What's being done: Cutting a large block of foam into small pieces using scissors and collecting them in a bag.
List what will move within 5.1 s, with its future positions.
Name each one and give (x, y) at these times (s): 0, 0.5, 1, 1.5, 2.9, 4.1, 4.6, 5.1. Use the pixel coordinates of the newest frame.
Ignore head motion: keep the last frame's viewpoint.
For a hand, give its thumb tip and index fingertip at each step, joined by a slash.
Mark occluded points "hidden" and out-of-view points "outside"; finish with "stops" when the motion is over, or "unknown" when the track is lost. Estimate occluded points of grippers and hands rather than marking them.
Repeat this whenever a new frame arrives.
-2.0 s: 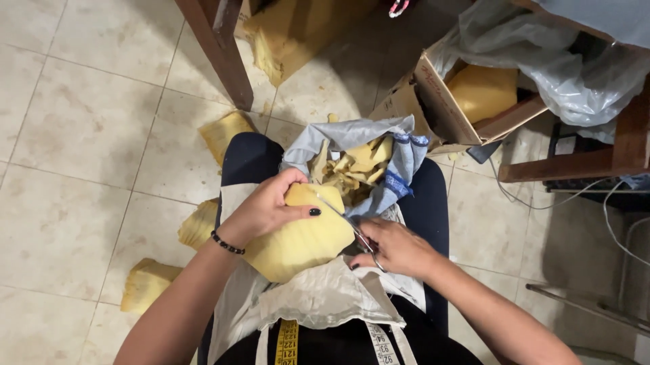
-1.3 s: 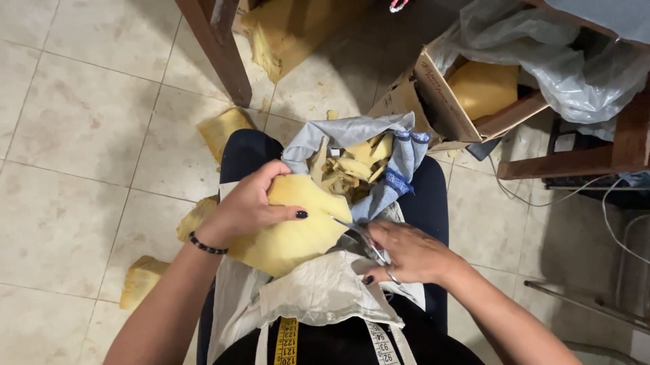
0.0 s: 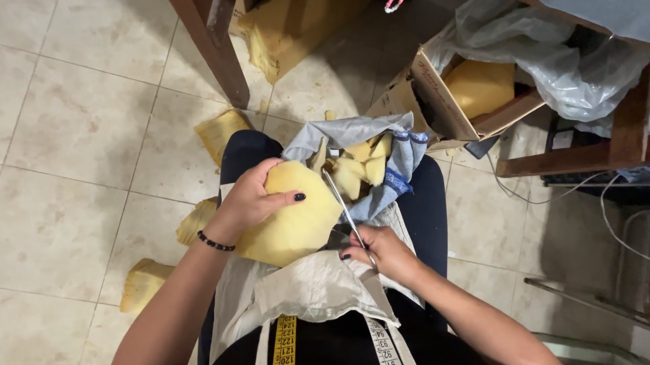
yellow foam block: (289, 215) (291, 211) (297, 216) (303, 216) (351, 203) (295, 240) (303, 218) (305, 221)
metal scissors: (348, 217) (354, 215) (357, 214) (353, 224) (421, 177) (363, 234) (359, 217) (363, 220)
left hand: (307, 201)/(297, 171) (300, 185)/(283, 161) (302, 186)/(284, 166) (307, 194)/(293, 167) (324, 249)/(325, 254) (321, 227)/(313, 213) (330, 202)/(323, 190) (326, 211)/(319, 199)
right hand: (343, 258)/(357, 254) (351, 259)/(365, 227) (352, 247)/(367, 245) (350, 268)/(357, 245) (385, 218)/(382, 186) (375, 284)/(367, 257) (354, 256)/(367, 246) (359, 265)/(372, 252)

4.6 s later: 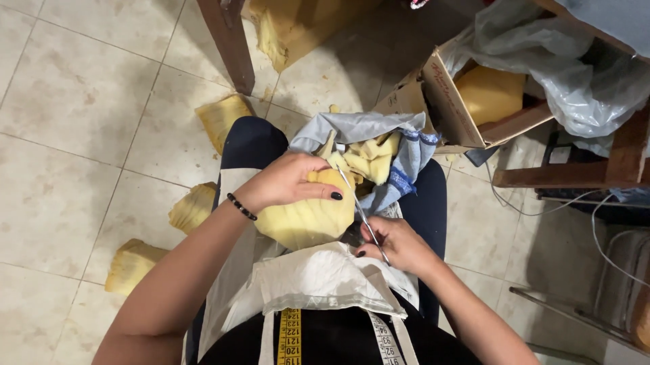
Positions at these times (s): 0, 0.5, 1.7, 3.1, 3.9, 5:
metal scissors: (362, 213) (365, 217) (363, 214) (379, 210) (362, 211) (364, 204)
left hand: (335, 195)/(328, 183) (331, 204)/(323, 191) (335, 204)/(336, 187) (329, 196)/(326, 167) (323, 206)/(320, 196) (350, 200)/(344, 191)
right hand: (354, 252)/(367, 243) (359, 261)/(372, 249) (354, 259)/(371, 229) (370, 244)/(384, 234) (356, 257)/(377, 220) (364, 240)/(384, 222)

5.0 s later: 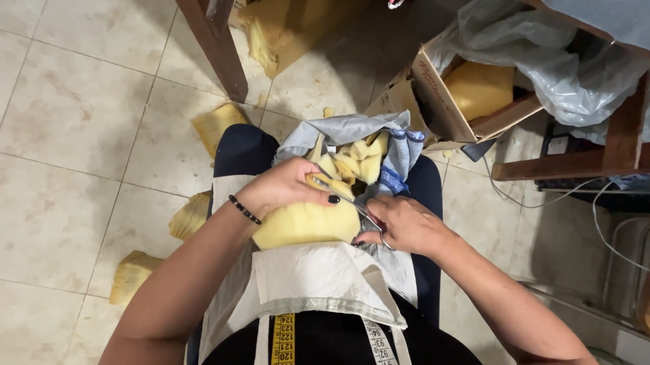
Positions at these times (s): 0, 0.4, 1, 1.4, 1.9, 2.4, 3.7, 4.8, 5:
yellow foam block: (307, 216) (299, 212) (305, 217) (301, 214) (301, 212) (306, 212) (460, 152) (463, 159) (423, 164)
metal scissors: (356, 205) (376, 206) (355, 212) (351, 221) (348, 215) (349, 211) (544, 182) (474, 182) (466, 182)
light blue cloth bag: (351, 159) (351, 159) (351, 159) (351, 159) (351, 159) (351, 159) (351, 159) (336, 173) (333, 170)
left hand: (340, 202)/(335, 193) (326, 203)/(331, 177) (321, 217)/(319, 198) (319, 209)/(323, 193) (327, 204)/(329, 189) (336, 200)/(332, 186) (346, 142)/(356, 126) (353, 208)/(359, 200) (351, 205)/(359, 187)
right hand: (358, 241)/(377, 222) (371, 245)/(381, 230) (345, 258)/(349, 228) (347, 268)/(359, 239) (347, 253)/(361, 239) (346, 248)/(363, 238) (444, 186)/(479, 157) (473, 179)/(455, 163) (450, 177)/(432, 160)

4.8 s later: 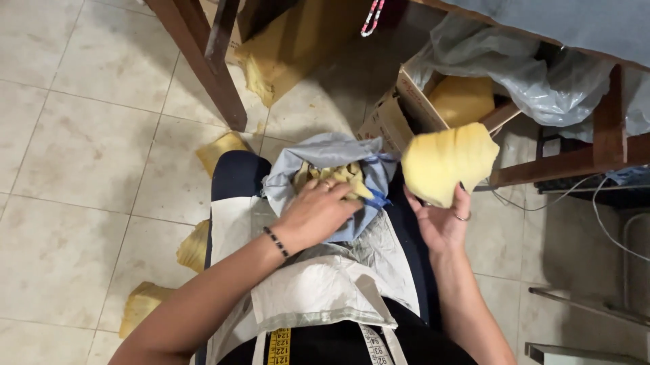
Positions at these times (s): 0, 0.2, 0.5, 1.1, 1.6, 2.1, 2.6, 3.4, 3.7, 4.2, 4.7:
yellow foam block: (448, 162) (412, 171) (367, 162) (425, 168) (430, 161) (444, 165) (435, 175) (300, 218) (291, 239) (298, 222) (304, 223)
metal scissors: (461, 183) (454, 184) (413, 172) (458, 184) (467, 182) (478, 188) (484, 197) (359, 245) (376, 246) (360, 232) (357, 232)
light blue cloth bag: (330, 185) (328, 182) (319, 188) (330, 190) (333, 189) (337, 189) (337, 193) (353, 181) stops
left hand: (349, 216)/(354, 209) (348, 215)/(354, 197) (337, 227)/(341, 200) (355, 194)/(363, 185) (334, 204)/(338, 206) (327, 201)/(335, 198) (335, 217)/(350, 210) (284, 225)/(288, 178) (276, 236)/(289, 197) (304, 209)/(306, 181) (311, 199)/(316, 182)
right hand: (459, 180)/(442, 167) (438, 180)/(421, 166) (381, 176)/(389, 160) (429, 191)/(422, 176) (439, 186)/(431, 167) (450, 190)/(439, 172) (440, 198)/(438, 176) (352, 281)/(366, 243) (371, 291)/(381, 263) (356, 276)/(371, 257) (350, 267)/(367, 264)

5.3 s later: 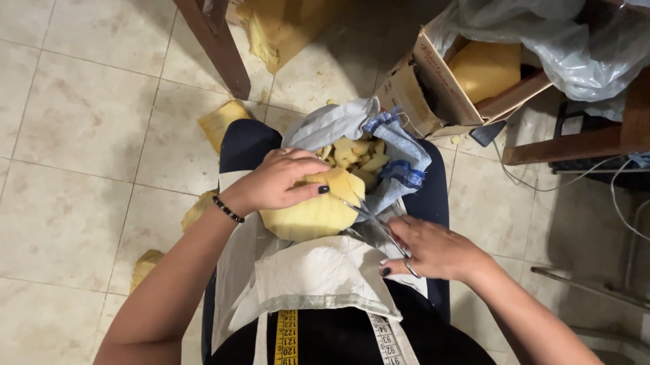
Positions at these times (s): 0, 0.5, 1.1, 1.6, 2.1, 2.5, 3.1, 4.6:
metal scissors: (372, 217) (365, 201) (385, 216) (356, 214) (373, 209) (361, 213) (384, 212) (362, 208)
left hand: (321, 189)/(327, 173) (330, 187)/(326, 176) (317, 197)/(315, 171) (322, 189)/(318, 176) (318, 183)/(313, 170) (318, 181)/(316, 168) (319, 191)/(322, 163) (334, 194)/(335, 175)
right hand: (380, 269)/(398, 243) (363, 240)/(385, 229) (387, 264)/(396, 239) (354, 251)/(371, 238) (366, 252)/(379, 240) (353, 255)/(367, 232) (377, 251)/(387, 242) (356, 249)/(376, 227)

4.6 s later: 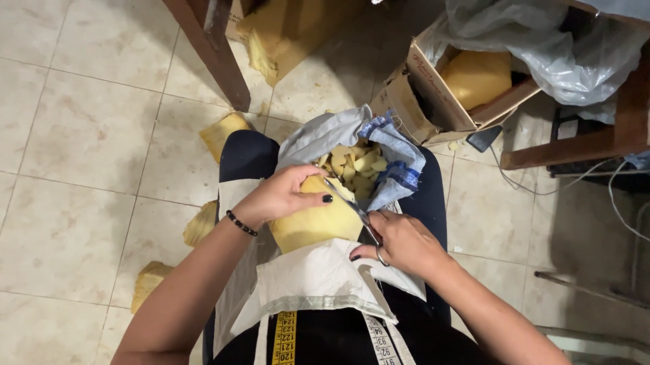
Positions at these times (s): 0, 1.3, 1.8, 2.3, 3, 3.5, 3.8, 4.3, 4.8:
yellow foam block: (315, 216) (309, 218) (309, 213) (307, 211) (315, 207) (304, 209) (311, 215) (309, 211) (329, 191)
metal scissors: (361, 214) (382, 214) (357, 222) (363, 222) (364, 216) (377, 220) (365, 220) (367, 208) (410, 191)
left hand: (332, 200)/(333, 182) (325, 208)/(325, 187) (321, 202)/(319, 183) (317, 197)/(314, 176) (327, 184)/(326, 163) (325, 186)/(326, 161) (338, 200)/(346, 161) (332, 202)/(326, 165) (320, 218)/(333, 195)
right hand: (356, 254)/(375, 232) (377, 255)/(391, 242) (353, 264)/(372, 240) (361, 256)/(378, 249) (361, 259)/(380, 239) (378, 263)/(391, 250) (360, 260)/(379, 243) (363, 245)/(380, 243) (408, 226)/(384, 222)

